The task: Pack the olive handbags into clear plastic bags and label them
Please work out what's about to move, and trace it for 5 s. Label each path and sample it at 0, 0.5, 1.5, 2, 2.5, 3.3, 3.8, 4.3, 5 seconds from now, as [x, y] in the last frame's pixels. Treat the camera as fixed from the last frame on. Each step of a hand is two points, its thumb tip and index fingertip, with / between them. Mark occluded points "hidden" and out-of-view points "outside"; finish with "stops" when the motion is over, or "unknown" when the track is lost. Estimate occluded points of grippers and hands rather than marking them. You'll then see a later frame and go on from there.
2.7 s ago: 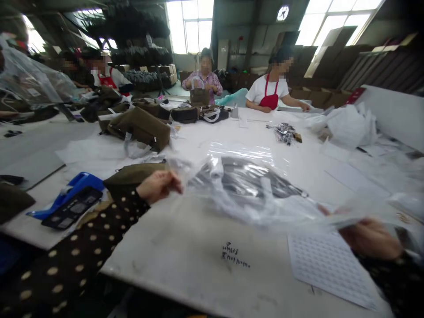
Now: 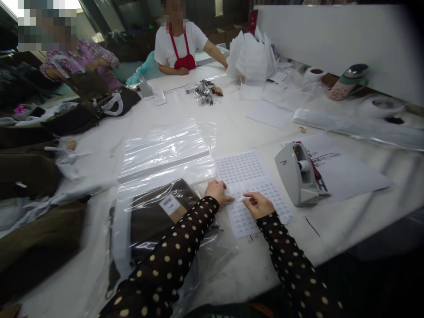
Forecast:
sheet of sticker labels: [250, 190] [251, 190] [251, 188] [251, 187] [252, 188] [251, 188] [251, 190] [238, 186] [238, 186]
small sticker label: hidden hidden hidden hidden [230, 197] [229, 198] [230, 198] [178, 210] [99, 228]
left hand: [235, 200]/[225, 188] [232, 193]/[227, 184] [234, 201]/[228, 186] [234, 201]/[228, 187] [233, 202]/[227, 188] [233, 203]/[228, 188] [232, 205]/[229, 189] [205, 237]/[204, 218] [118, 249]/[110, 234]
right hand: [245, 199]/[243, 196] [235, 190]/[236, 189] [233, 196]/[235, 193] [231, 198]/[235, 199] [231, 198]/[235, 198] [231, 198]/[235, 197] [232, 200]/[235, 202] unknown

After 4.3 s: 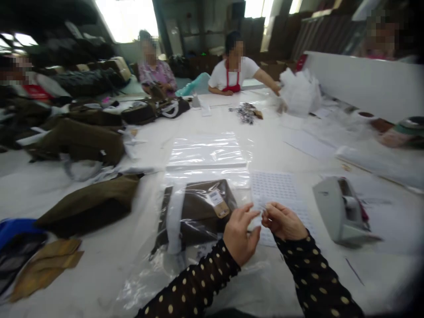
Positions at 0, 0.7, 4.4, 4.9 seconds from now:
olive handbag in clear plastic bag: [195, 215] [199, 216] [181, 173] [200, 198]
small sticker label: [224, 203] [161, 198] hidden hidden
left hand: [255, 229]/[258, 213] [175, 218]/[171, 204] unknown

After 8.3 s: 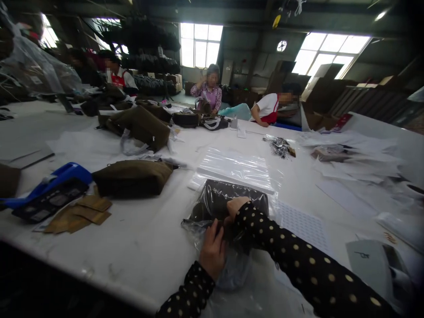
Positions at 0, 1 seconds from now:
olive handbag in clear plastic bag: [231, 210] [226, 230]
left hand: [222, 242]/[222, 227] [175, 290]/[181, 291]

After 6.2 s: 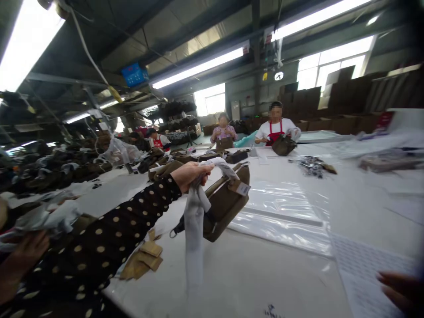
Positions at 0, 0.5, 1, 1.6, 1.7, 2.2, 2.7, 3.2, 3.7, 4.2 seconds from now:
olive handbag with wrapped handles: [222, 203] outside outside outside outside outside [285, 303] [289, 315] [288, 303] [288, 309]
left hand: [215, 166]/[209, 175] [296, 255]/[281, 262] [297, 288]/[279, 282] [200, 311]/[223, 281] [207, 288]/[226, 282] [218, 305]/[227, 298] [243, 316]/[236, 277] [256, 311]/[263, 295] [264, 284]/[260, 255] [262, 283]/[254, 253]

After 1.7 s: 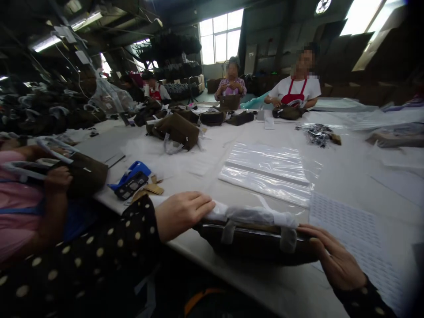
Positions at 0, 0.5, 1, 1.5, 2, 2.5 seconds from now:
olive handbag with wrapped handles: [255, 238] [260, 268] [262, 228] [262, 234] [263, 229] [262, 232]
left hand: [202, 211]/[218, 209] [209, 225]/[217, 222] [227, 233]/[226, 211] [238, 231]/[245, 222] [247, 218]/[248, 199] [245, 217]/[243, 197]
right hand: [310, 242]/[298, 232] [324, 264]/[317, 252] [287, 240]/[303, 218] [293, 249]/[312, 236] [262, 229]/[264, 212] [260, 226]/[258, 211]

